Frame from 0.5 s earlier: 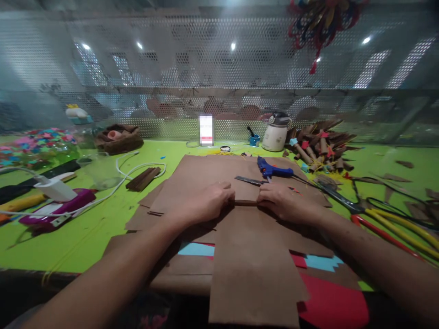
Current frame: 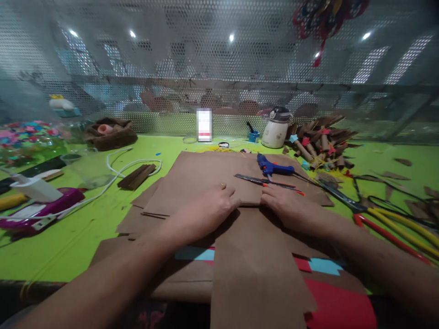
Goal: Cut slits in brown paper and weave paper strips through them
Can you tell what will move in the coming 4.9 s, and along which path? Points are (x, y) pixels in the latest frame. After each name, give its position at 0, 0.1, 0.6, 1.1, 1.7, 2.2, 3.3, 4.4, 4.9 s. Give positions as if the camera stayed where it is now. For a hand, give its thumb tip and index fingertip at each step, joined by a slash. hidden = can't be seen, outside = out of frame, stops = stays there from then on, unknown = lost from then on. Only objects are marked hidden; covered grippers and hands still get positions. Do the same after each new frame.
long brown paper sheet: (255, 260) (256, 260) (239, 263) (233, 260) (234, 253) (237, 244) (254, 244) (263, 259) (261, 243)
left hand: (233, 206)/(236, 209) (234, 208)/(238, 209) (239, 198)/(229, 206) (236, 196)/(225, 206) (238, 193)/(229, 203) (241, 198)/(233, 207) (254, 208)/(250, 214) (248, 201)/(238, 209) (238, 189)/(226, 200)
right hand: (272, 206)/(265, 211) (271, 207)/(265, 211) (260, 208)/(261, 212) (260, 205)/(262, 212) (261, 202)/(258, 210) (254, 205)/(252, 201) (260, 205)/(262, 215) (267, 196)/(271, 205) (268, 187)/(273, 193)

